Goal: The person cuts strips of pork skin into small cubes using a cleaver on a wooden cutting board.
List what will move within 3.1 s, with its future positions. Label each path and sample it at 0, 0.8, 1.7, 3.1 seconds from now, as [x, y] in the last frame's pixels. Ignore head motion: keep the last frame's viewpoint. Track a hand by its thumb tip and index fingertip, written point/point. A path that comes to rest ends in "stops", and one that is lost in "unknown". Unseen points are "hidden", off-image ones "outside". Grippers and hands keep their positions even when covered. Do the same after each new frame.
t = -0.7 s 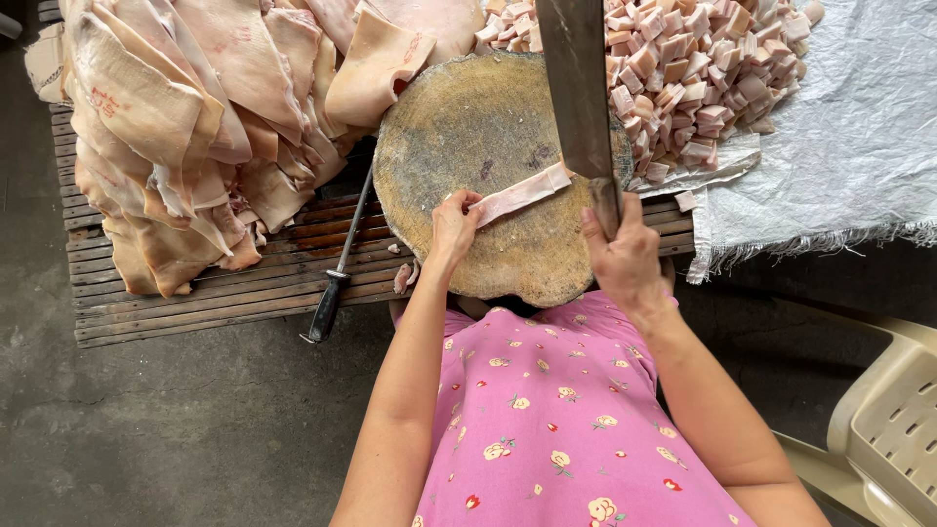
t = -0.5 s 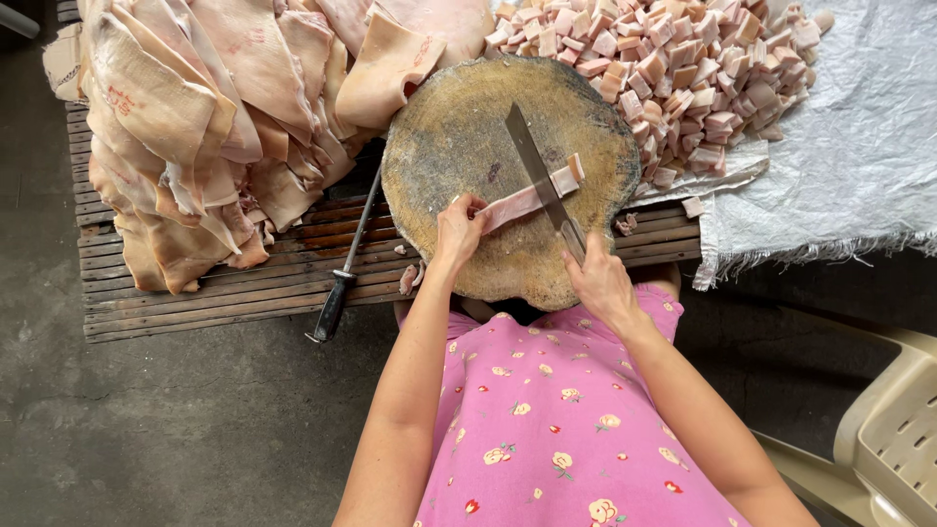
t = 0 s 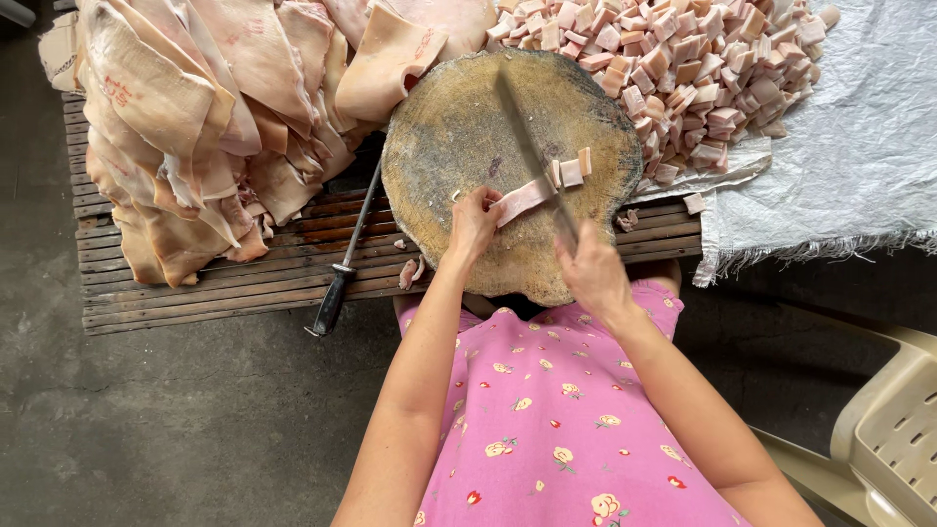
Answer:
steel cleaver: [534, 164] [527, 188] [677, 122] [633, 134]
strip of pork skin: [533, 192] [544, 191] [632, 94] hidden
folded sheet of pork skin: [385, 66] [385, 66] [385, 66] [310, 43]
left hand: [501, 207]/[498, 201] [502, 207]/[500, 198] [634, 117]/[611, 79] [286, 53]/[283, 48]
right hand: [561, 240]/[578, 237] [556, 257]/[575, 254] [652, 204]/[655, 216] [639, 208]/[665, 188]

